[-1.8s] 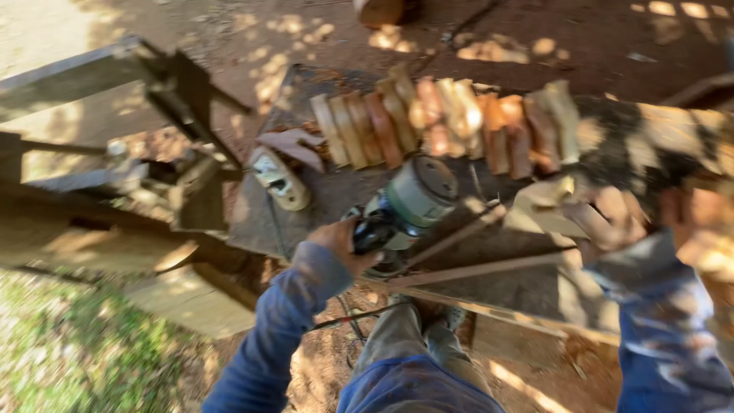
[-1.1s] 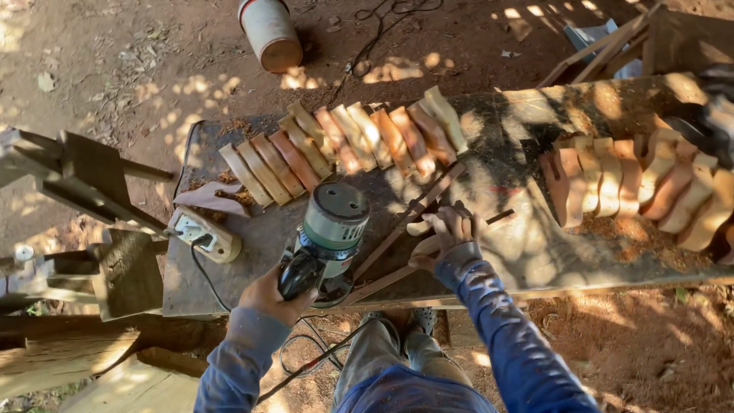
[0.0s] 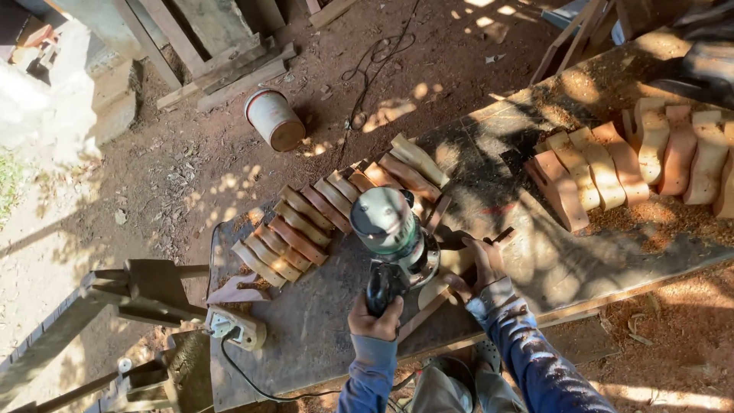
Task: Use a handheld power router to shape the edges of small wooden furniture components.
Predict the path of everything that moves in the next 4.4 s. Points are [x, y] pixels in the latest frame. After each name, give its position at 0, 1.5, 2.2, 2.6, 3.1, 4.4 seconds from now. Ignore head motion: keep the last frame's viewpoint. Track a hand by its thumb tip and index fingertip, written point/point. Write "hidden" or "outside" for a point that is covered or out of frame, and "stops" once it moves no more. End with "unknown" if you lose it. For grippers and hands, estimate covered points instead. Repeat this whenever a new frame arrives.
handheld power router: [392, 241] [373, 248] [377, 244] [390, 239] [408, 227] [430, 222]
pale curved wooden piece: [447, 273] [444, 243] [448, 239] hidden hidden hidden
left hand: [397, 302]/[387, 295] [380, 318]/[373, 308] [379, 314]/[374, 304] [386, 309]/[382, 299] [397, 291]/[394, 287] [413, 289]/[410, 282]
right hand: [441, 279]/[464, 237] [425, 286]/[426, 251] [428, 291]/[436, 254] [447, 286]/[464, 255] [435, 274]/[470, 233] [474, 252]/[472, 243]

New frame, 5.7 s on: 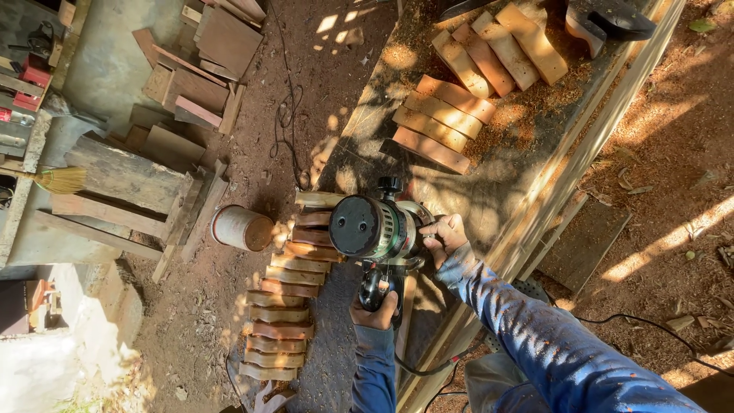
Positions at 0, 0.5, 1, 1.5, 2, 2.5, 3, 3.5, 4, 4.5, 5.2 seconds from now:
handheld power router: [377, 231] [377, 231] [373, 233] [366, 237] [364, 245] [357, 250] [350, 257] [345, 271] [346, 282] [345, 288] [344, 288]
pale curved wooden piece: hidden hidden hidden hidden hidden [418, 256] [412, 243] [403, 242] [407, 243] stops
left hand: [393, 292]/[387, 287] [393, 294]/[386, 288] [391, 295]/[384, 289] [387, 297]/[380, 293] [384, 304]/[379, 299] [379, 308]/[372, 304] [381, 315]/[371, 308] [381, 326]/[370, 319] [379, 340]/[368, 330] [379, 341]/[371, 335] [377, 341]/[369, 337]
right hand: [423, 233]/[420, 226] [424, 233]/[421, 226] [417, 234]/[415, 226] [414, 236]/[410, 227] [414, 245]/[408, 241] [403, 254]/[400, 239] [404, 270]/[395, 245] [405, 287]/[393, 248] [405, 293]/[392, 260] stops

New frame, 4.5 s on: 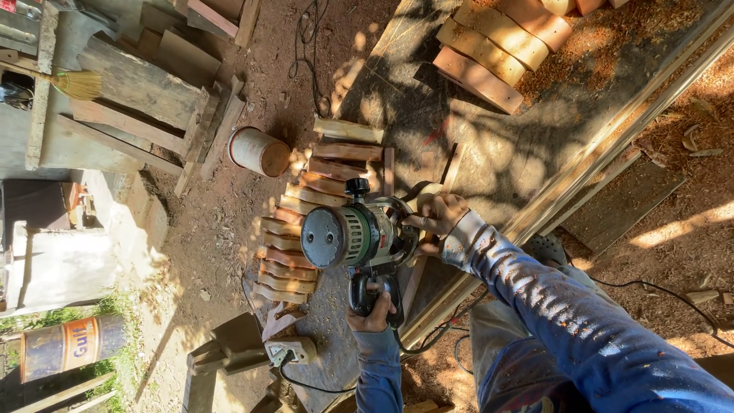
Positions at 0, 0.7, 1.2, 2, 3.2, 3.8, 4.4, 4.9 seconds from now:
handheld power router: [353, 237] [352, 238] [352, 239] [338, 304] [320, 290] [303, 300] [302, 299] [304, 293]
pale curved wooden piece: [427, 198] [428, 197] [426, 199] [418, 235] [393, 286] [412, 279] [404, 291] [419, 224]
left hand: [384, 294]/[376, 287] [382, 294]/[375, 289] [383, 298]/[373, 290] [344, 354]/[337, 350] [313, 321]/[304, 304] [292, 331]/[273, 298] [293, 327]/[275, 297] [293, 323]/[279, 297]
right hand: [413, 249]/[405, 215] [413, 249]/[407, 216] [415, 253]/[408, 218] [441, 251]/[415, 205] [409, 326]/[414, 263] [418, 272]/[420, 253] [398, 275]/[405, 263] [418, 257]/[436, 208]

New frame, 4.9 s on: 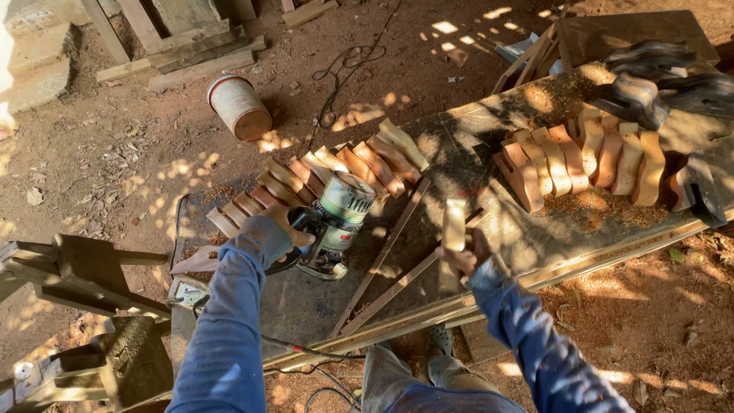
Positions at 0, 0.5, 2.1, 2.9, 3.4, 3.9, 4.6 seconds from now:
handheld power router: [334, 223] [342, 218] [343, 214] [355, 231] [364, 234] [369, 243] [390, 222]
pale curved wooden piece: [454, 227] [444, 137] [422, 141] stops
reddish curved wooden piece: [518, 176] [518, 176] [479, 167] [420, 252] [417, 260] [428, 250] [436, 247]
left hand: [315, 240]/[293, 214] [324, 248]/[310, 236] [329, 254]/[316, 237] [352, 271]/[332, 266] [389, 279]/[374, 271] [393, 295]/[377, 290] [400, 280]/[388, 269]
right hand: [436, 251]/[459, 227] [442, 155]/[457, 135] [502, 156]/[502, 156] [424, 244]/[424, 235] [423, 265]/[432, 236] [417, 261]/[428, 229] [425, 253]/[435, 225]

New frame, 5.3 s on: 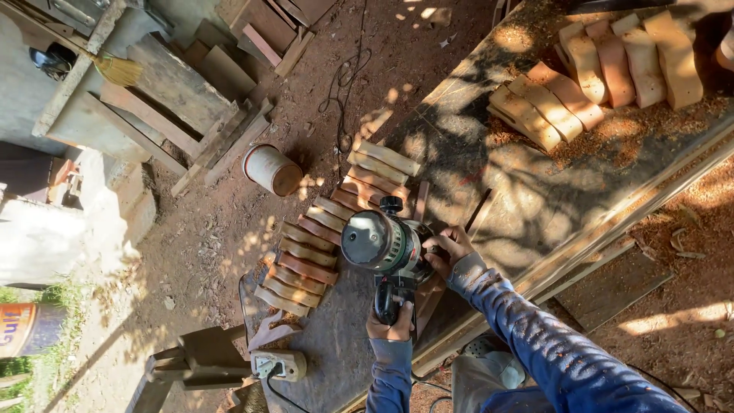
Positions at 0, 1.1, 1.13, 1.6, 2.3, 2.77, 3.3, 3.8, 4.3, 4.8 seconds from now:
handheld power router: [384, 247] [376, 242] [378, 242] [379, 243] [375, 251] [370, 256] [365, 266] [363, 277] [363, 286] [360, 298]
reddish curved wooden piece: [436, 255] [442, 238] [442, 238] [444, 238] [437, 240] [431, 239] [424, 240] [423, 244] [420, 247] [417, 249]
left hand: [406, 306]/[397, 301] [393, 302]/[386, 297] [395, 302]/[387, 297] [396, 304]/[390, 299] [392, 310]/[386, 305] [390, 315]/[384, 310] [391, 327]/[383, 319] [390, 338]/[382, 330] [398, 347]/[390, 340] [405, 354]/[396, 348]
right hand: [429, 256]/[427, 245] [426, 255]/[425, 244] [425, 253]/[425, 242] [426, 254]/[427, 245] [424, 262]/[424, 249] [418, 264]/[417, 252] [415, 274]/[413, 262] [421, 275]/[420, 273] [419, 287]/[419, 277] [421, 291]/[416, 277]

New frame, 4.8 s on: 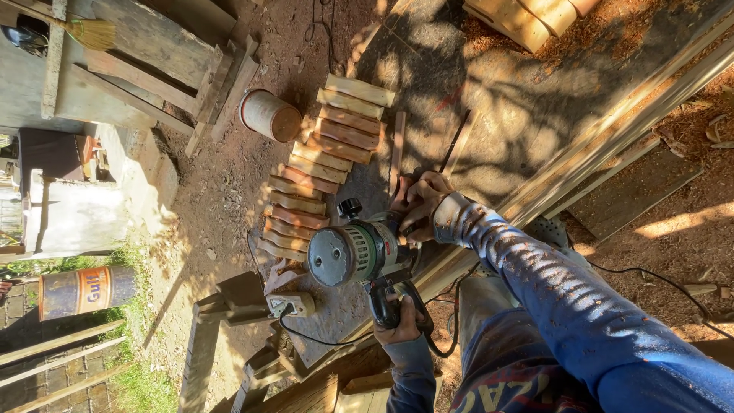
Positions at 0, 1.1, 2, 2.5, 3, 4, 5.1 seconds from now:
handheld power router: [356, 255] [356, 265] [329, 280] [325, 289] [315, 287] [320, 288] [359, 189]
reddish curved wooden piece: [405, 197] [406, 203] [398, 237] [411, 244] [370, 223] [383, 232] [405, 204]
left hand: [408, 302]/[398, 297] [414, 310]/[403, 305] [344, 330]/[332, 319] [328, 341]/[323, 323] [326, 339]/[316, 322] [348, 333]/[336, 323] [387, 248]/[374, 242]
right hand: [413, 240]/[407, 227] [414, 246]/[409, 232] [422, 236]/[400, 211] [435, 224]/[415, 223] [370, 218]/[363, 216] [389, 246]/[369, 206] [391, 214]/[398, 180]

